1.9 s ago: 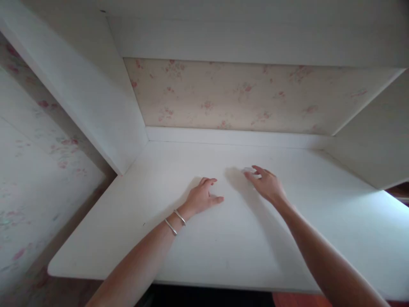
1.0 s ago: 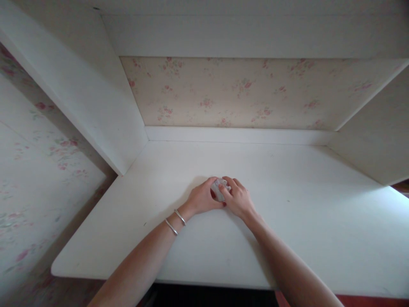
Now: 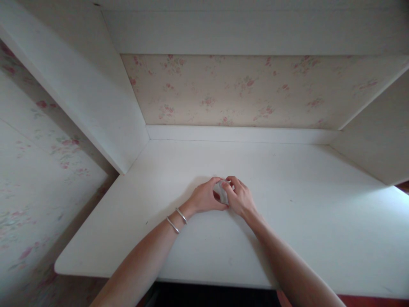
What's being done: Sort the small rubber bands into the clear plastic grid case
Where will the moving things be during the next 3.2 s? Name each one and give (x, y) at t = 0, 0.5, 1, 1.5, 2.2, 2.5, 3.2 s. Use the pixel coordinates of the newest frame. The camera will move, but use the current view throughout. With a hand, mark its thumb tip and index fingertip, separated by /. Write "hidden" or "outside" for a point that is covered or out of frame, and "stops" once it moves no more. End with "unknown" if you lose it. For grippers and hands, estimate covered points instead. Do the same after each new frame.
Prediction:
small clear plastic pouch: (221, 191) (227, 189) (246, 184) (242, 182) (224, 183) (225, 187) (223, 188)
bunch of small colored rubber bands: hidden (218, 188) (199, 162) (192, 158) stops
left hand: (228, 208)/(224, 182) (229, 206)/(224, 182) (202, 173)/(200, 152) (180, 155)/(195, 150) (230, 197)/(219, 173) (227, 205)/(219, 178) (228, 202)/(221, 180)
right hand: (226, 183)/(224, 181) (235, 177)/(229, 179) (248, 172)/(241, 173) (240, 176)/(235, 174) (227, 184)/(228, 172) (224, 189)/(225, 175) (231, 181)/(225, 178)

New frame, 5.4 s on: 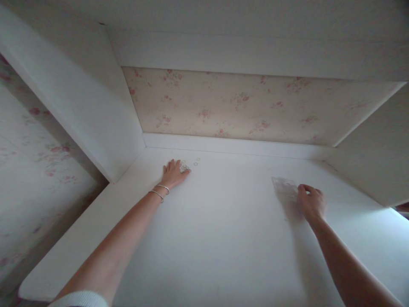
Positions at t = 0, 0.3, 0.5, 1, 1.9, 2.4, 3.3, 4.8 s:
bunch of small colored rubber bands: (183, 165) (186, 166) (188, 167) (192, 169) (197, 173) (200, 176) (206, 196) (219, 188)
left hand: (188, 170)/(179, 161) (203, 164)/(198, 156) (203, 163)/(201, 162) (190, 168)/(189, 163) (191, 168)/(189, 168) (201, 174)/(198, 177) (183, 180)/(180, 180) (214, 189)/(215, 187)
right hand: (300, 188)/(299, 186) (283, 188)/(277, 187) (254, 194)/(248, 195) (232, 207)/(226, 209) (229, 211)/(223, 214) (228, 211)/(223, 214) (229, 213)/(224, 213) (229, 216)/(223, 219)

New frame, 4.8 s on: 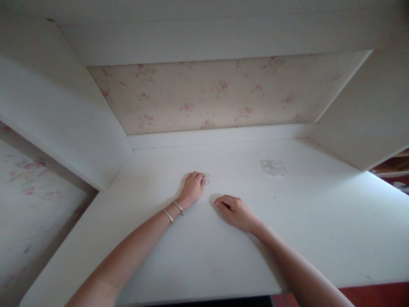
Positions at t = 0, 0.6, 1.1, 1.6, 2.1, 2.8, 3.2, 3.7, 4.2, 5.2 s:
small pink rubber band: hidden hidden hidden hidden hidden hidden (196, 195) (197, 196) (199, 211) (194, 213)
left hand: (205, 181)/(206, 179) (211, 167)/(211, 170) (190, 170)/(196, 165) (189, 182)/(190, 178) (191, 173)/(193, 170) (191, 203)/(195, 204) (191, 202)/(195, 203) (191, 202)/(195, 202) (190, 200)/(194, 200) (198, 197)/(201, 196)
right hand: (218, 203)/(214, 207) (219, 203)/(215, 208) (220, 200)/(217, 205) (218, 201)/(216, 205) (219, 202)/(216, 205) (201, 191)/(201, 193) (197, 196)/(195, 193) (199, 196)/(198, 199) (201, 211)/(199, 215) (217, 191)/(215, 191)

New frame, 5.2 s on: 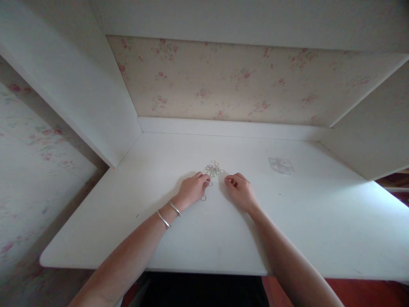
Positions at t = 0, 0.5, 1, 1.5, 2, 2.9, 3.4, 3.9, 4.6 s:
small pink rubber band: (210, 182) (209, 187) (205, 199) (204, 198) hidden hidden hidden hidden hidden
small pink rubber band: (225, 177) (225, 177) (223, 181) (211, 192) (203, 198) (204, 198) hidden hidden hidden
small yellow rubber band: hidden hidden hidden hidden hidden hidden hidden (215, 175) (212, 198)
left hand: (208, 183)/(210, 183) (208, 187)/(208, 189) (204, 199)/(205, 201) (205, 194)/(204, 196) (203, 189)/(203, 191) stops
right hand: (228, 180)/(225, 181) (228, 179)/(226, 179) (225, 182)/(222, 183) (213, 193)/(210, 195) (207, 199)/(204, 201) (219, 186)/(216, 187) (215, 180)/(211, 178) (218, 177)/(214, 177) (216, 199)/(211, 201)

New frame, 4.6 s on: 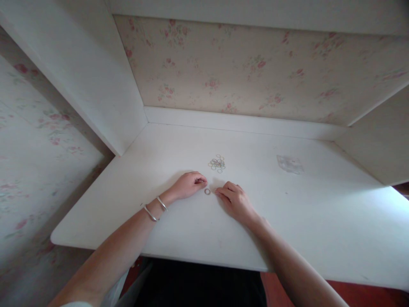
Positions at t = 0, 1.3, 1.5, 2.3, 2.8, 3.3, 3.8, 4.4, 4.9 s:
small yellow rubber band: hidden (211, 173) (216, 189) (217, 192) hidden hidden hidden hidden hidden
small yellow rubber band: hidden hidden hidden hidden hidden hidden (222, 164) (216, 191) (215, 191)
left hand: (207, 183)/(207, 185) (211, 174)/(211, 176) (216, 187)/(215, 190) (207, 177)/(209, 180) (203, 174)/(204, 175) stops
right hand: (220, 193)/(215, 194) (232, 182)/(227, 182) (231, 183)/(227, 184) (231, 183)/(226, 185) (221, 168)/(218, 170) (219, 165)/(216, 167) (223, 163)/(221, 164) (221, 190)/(216, 192) (220, 194)/(215, 194)

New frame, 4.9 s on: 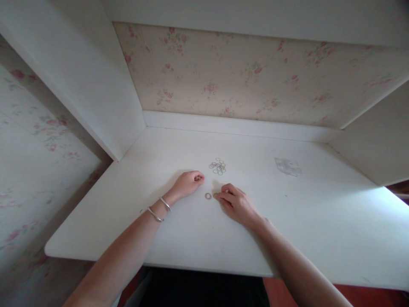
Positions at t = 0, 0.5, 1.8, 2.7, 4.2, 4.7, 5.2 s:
small yellow rubber band: hidden (228, 163) (235, 175) (216, 196) hidden hidden hidden
small yellow rubber band: hidden hidden hidden hidden (219, 168) (220, 179) (219, 194)
left hand: (204, 179)/(205, 180) (204, 179)/(205, 180) (204, 179)/(205, 180) (204, 180)/(205, 180) (220, 168)/(219, 170) (221, 177)/(220, 177) (218, 192)/(219, 194)
right hand: (221, 198)/(215, 198) (232, 168)/(228, 168) (238, 177)/(235, 178) (222, 198)/(216, 197) (237, 185)/(231, 185) stops

